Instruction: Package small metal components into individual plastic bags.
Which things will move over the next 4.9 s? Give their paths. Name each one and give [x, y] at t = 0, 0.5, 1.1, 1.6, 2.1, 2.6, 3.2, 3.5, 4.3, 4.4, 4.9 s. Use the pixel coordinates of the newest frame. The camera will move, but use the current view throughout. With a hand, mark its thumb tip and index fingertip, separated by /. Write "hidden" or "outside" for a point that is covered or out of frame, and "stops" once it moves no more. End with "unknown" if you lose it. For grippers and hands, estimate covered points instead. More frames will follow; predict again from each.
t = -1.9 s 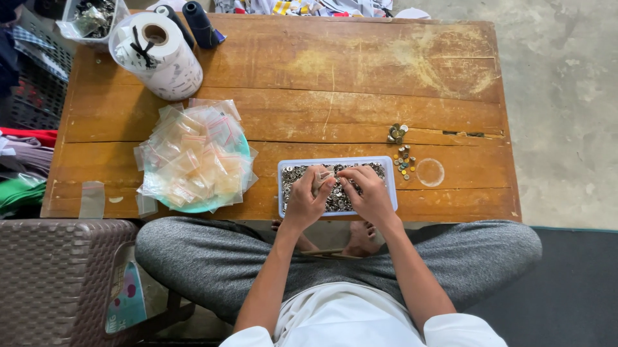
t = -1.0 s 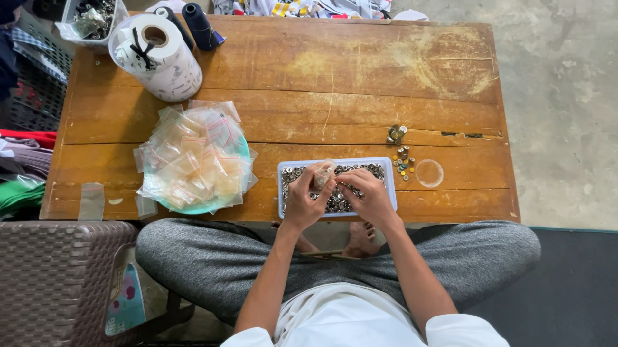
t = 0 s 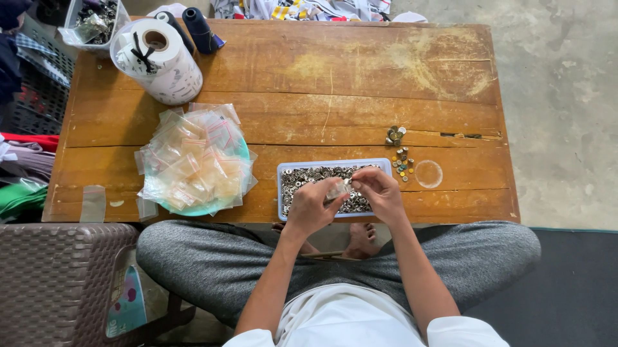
small clear zip bag: [338, 189] [319, 177] [325, 176] [334, 182] [327, 172] [321, 170] [321, 172] [323, 176] [327, 180] stops
left hand: [349, 196]/[343, 185] [330, 177]/[329, 172] [338, 180]/[327, 170] [346, 190]/[340, 172] [335, 183]/[330, 168] [331, 176]/[323, 159] [333, 174]/[327, 166] [339, 178]/[330, 165] [344, 189]/[332, 172] stops
right hand: [353, 183]/[353, 176] [353, 175]/[352, 161] [344, 180]/[341, 175] [350, 176]/[348, 174] [354, 170]/[349, 166] [335, 188]/[329, 180] [342, 178]/[338, 175] stops

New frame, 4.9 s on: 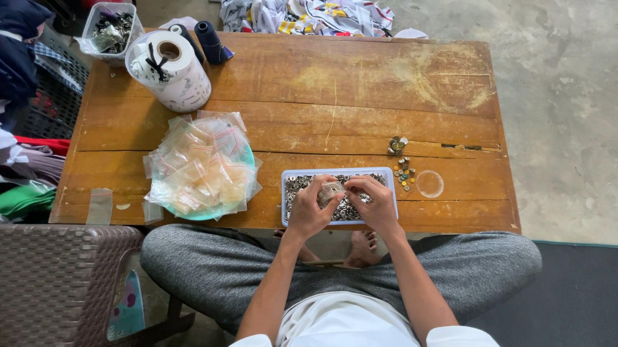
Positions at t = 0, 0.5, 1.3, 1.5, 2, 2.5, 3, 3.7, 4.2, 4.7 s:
small clear zip bag: [331, 192] [332, 196] [337, 200] stops
left hand: [343, 198]/[336, 184] [345, 198]/[342, 188] [344, 199]/[345, 193] stops

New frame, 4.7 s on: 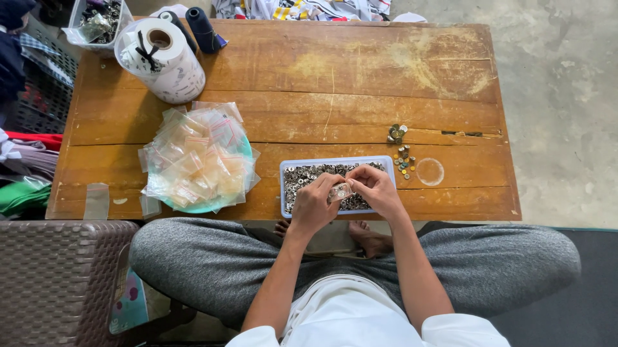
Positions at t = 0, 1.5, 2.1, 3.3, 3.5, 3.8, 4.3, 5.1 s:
small clear zip bag: [340, 192] [330, 186] [332, 186] [328, 173] [326, 174] stops
left hand: [344, 190]/[345, 183] [346, 183]/[334, 180] [347, 187]/[332, 183] [341, 183]/[324, 161] [338, 179]/[330, 167] [340, 181]/[334, 173] [338, 177]/[338, 171] [338, 179]/[330, 162]
right hand: [347, 182]/[347, 180] [341, 185]/[335, 179] [353, 173]/[356, 164] [348, 188]/[342, 183] stops

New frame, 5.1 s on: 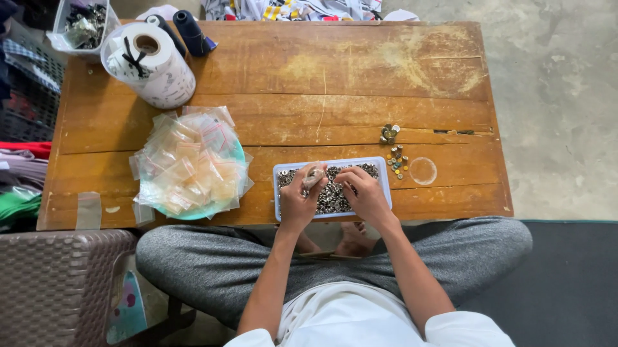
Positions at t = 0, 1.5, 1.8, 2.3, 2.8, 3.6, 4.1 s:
small clear zip bag: [313, 177] [327, 182] [313, 175] [312, 180] [318, 178] [319, 184] [312, 178]
left hand: [327, 180]/[318, 163] [337, 187]/[332, 177] [324, 174]/[322, 171] [325, 177]/[323, 179] [330, 179]/[327, 180] [336, 186]/[328, 186] [323, 171]/[323, 179]
right hand: [343, 185]/[334, 181] [338, 173]/[332, 168] [334, 184]/[330, 176] [342, 179]/[335, 177] [341, 177]/[336, 169] [333, 173]/[328, 165] [336, 186]/[332, 179]

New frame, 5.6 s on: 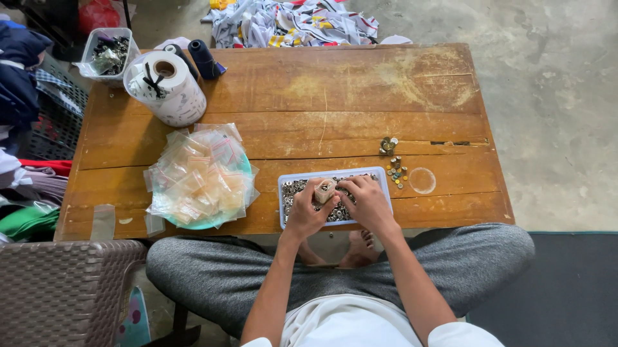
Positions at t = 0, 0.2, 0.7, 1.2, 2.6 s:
small clear zip bag: [324, 190] [323, 190] [314, 188] [304, 187] [315, 192]
left hand: [337, 198]/[330, 186] [339, 197]/[329, 187] [334, 192]/[317, 181] [319, 182]/[307, 170] [330, 191]/[326, 184]

